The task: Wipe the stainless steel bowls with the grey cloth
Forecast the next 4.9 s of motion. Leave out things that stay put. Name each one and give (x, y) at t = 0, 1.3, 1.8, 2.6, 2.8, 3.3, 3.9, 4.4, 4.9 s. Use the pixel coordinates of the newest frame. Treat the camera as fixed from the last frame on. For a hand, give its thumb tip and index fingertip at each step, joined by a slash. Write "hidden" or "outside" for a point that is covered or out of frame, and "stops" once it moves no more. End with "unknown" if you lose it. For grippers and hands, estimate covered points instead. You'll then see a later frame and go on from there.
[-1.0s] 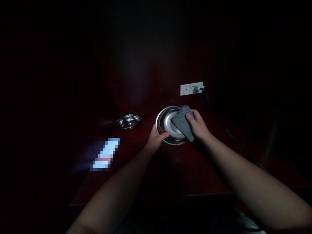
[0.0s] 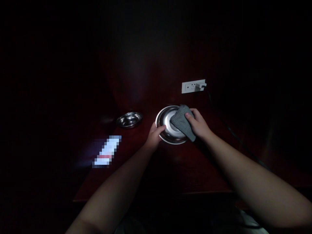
left hand: (166, 126)/(164, 120) (168, 126)/(165, 121) (166, 125)/(164, 121) (167, 125)/(162, 120) (167, 124)/(162, 120) (169, 127)/(163, 120) (172, 129)/(166, 121) (166, 125)/(163, 119) (164, 123)/(163, 119)

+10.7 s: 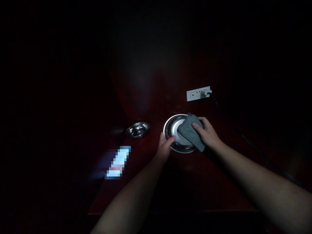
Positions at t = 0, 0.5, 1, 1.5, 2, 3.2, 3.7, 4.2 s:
left hand: (176, 137)/(172, 130) (173, 135)/(170, 131) (179, 141)/(175, 131) (177, 138)/(173, 129) (177, 137)/(172, 129) (182, 141)/(174, 129) stops

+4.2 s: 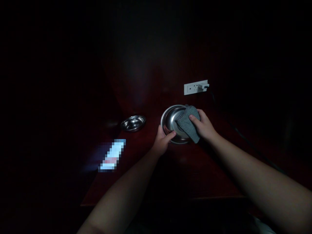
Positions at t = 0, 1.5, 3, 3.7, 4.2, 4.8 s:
left hand: (177, 133)/(170, 124) (175, 131)/(169, 123) (172, 130)/(168, 123) stops

